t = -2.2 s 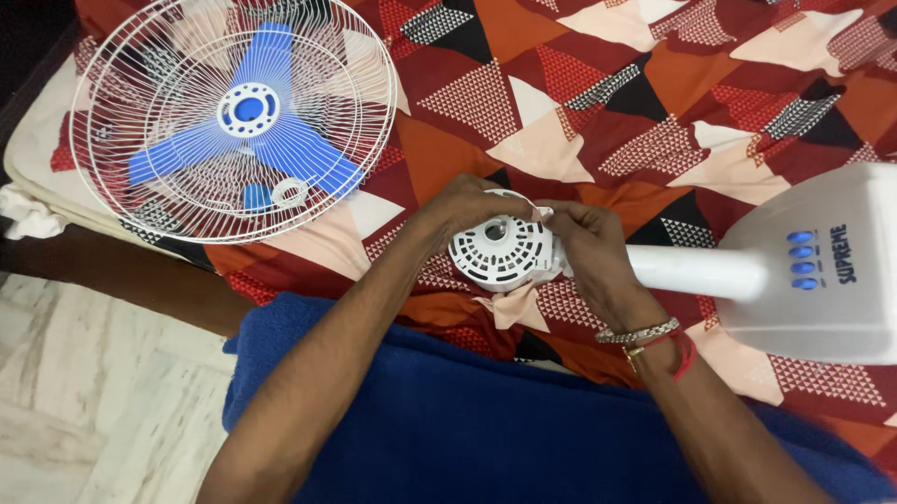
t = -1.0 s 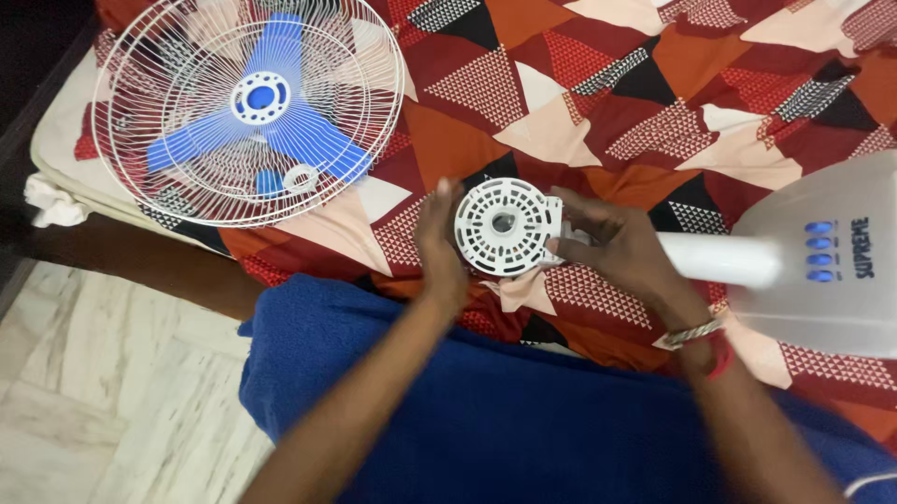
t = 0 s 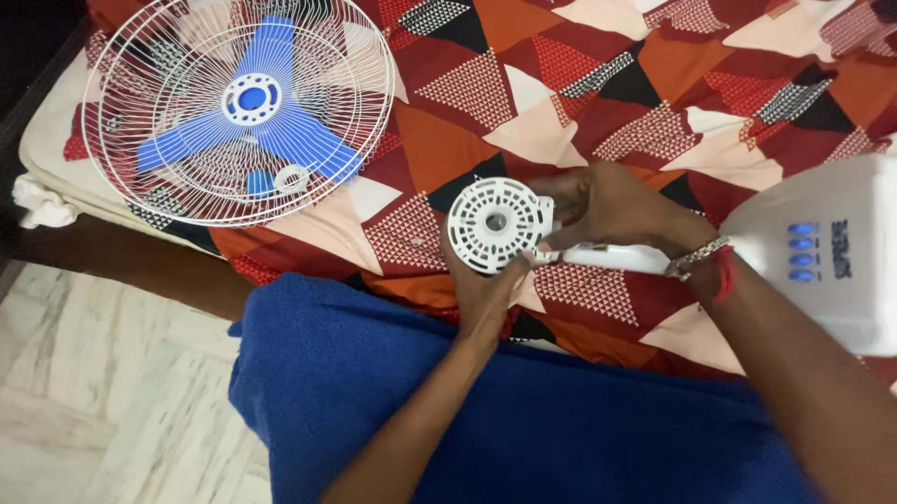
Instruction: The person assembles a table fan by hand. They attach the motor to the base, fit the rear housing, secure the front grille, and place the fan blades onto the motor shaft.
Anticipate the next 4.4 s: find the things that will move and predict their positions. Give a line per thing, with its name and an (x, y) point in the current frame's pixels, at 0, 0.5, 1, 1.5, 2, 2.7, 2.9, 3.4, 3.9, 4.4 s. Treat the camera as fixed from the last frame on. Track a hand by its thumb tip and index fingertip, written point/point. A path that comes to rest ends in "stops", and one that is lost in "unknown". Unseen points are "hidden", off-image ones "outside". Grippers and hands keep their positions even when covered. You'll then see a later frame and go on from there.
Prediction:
white table fan body with motor and base: (681, 259) (684, 256) (683, 254) (685, 257) (699, 256) (682, 250) stops
white wire rear grille with open hub: (252, 98) (252, 98) (247, 103) (233, 116) (374, 130) (526, 224) (508, 209) (517, 190) (509, 199) (511, 210)
left hand: (528, 260)/(461, 215) (379, 196)/(362, 174) (331, 166)/(309, 166) (332, 155)/(305, 124) (528, 340)/(544, 294) (627, 419)/(633, 413) (601, 417)/(613, 401) (430, 411)/(465, 373) (331, 311)/(340, 300) (332, 214)/(329, 184)
right hand: (543, 251)/(524, 182) (526, 280)/(515, 176) (529, 273)/(544, 183) (529, 268)/(554, 185) (575, 268)/(591, 212) (782, 213)/(688, 193) (827, 204)/(696, 191) (754, 193)/(703, 186) (699, 229)/(681, 199) (721, 238)/(681, 194)

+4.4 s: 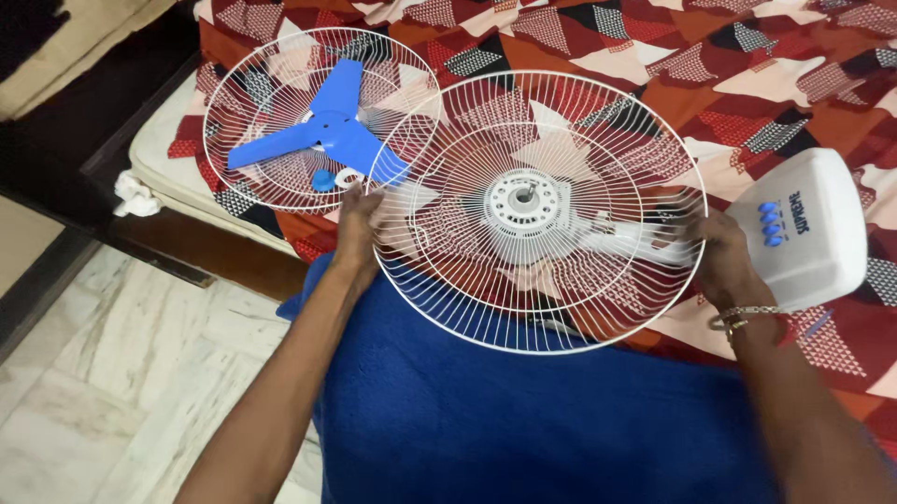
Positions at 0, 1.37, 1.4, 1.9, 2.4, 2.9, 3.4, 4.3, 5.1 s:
white plastic lock nut: (349, 178) (349, 178) (349, 178) (349, 178) (349, 178) (348, 162) (412, 161) (504, 199) (505, 202)
left hand: (379, 196)/(377, 176) (386, 216)/(388, 195) (387, 216)/(388, 196) (393, 206)/(386, 178) (331, 159)/(323, 148) (343, 161)/(333, 154) (402, 168)/(396, 147) (418, 201)/(364, 162) (368, 221)/(359, 175)
right hand: (693, 233)/(662, 201) (686, 218)/(676, 201) (686, 215)/(676, 200) (636, 190)/(671, 149) (521, 217)/(526, 179) (511, 204)/(517, 172) (484, 179)/(472, 163) (524, 220)/(489, 185) (527, 200)/(490, 202)

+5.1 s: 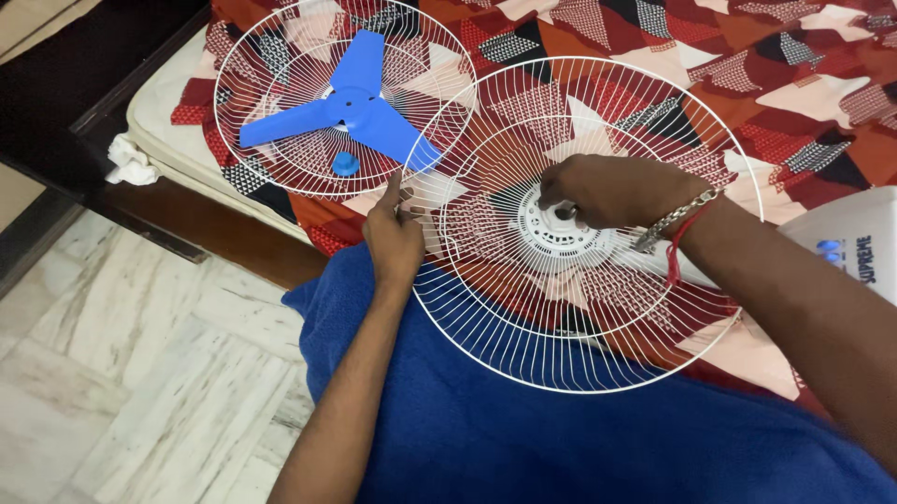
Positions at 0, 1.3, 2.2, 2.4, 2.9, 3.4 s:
right hand: (577, 212)/(536, 210) (553, 237)/(547, 165) (547, 225)/(532, 166) (533, 239)/(523, 142) (538, 228)/(541, 163) (556, 228)/(570, 166)

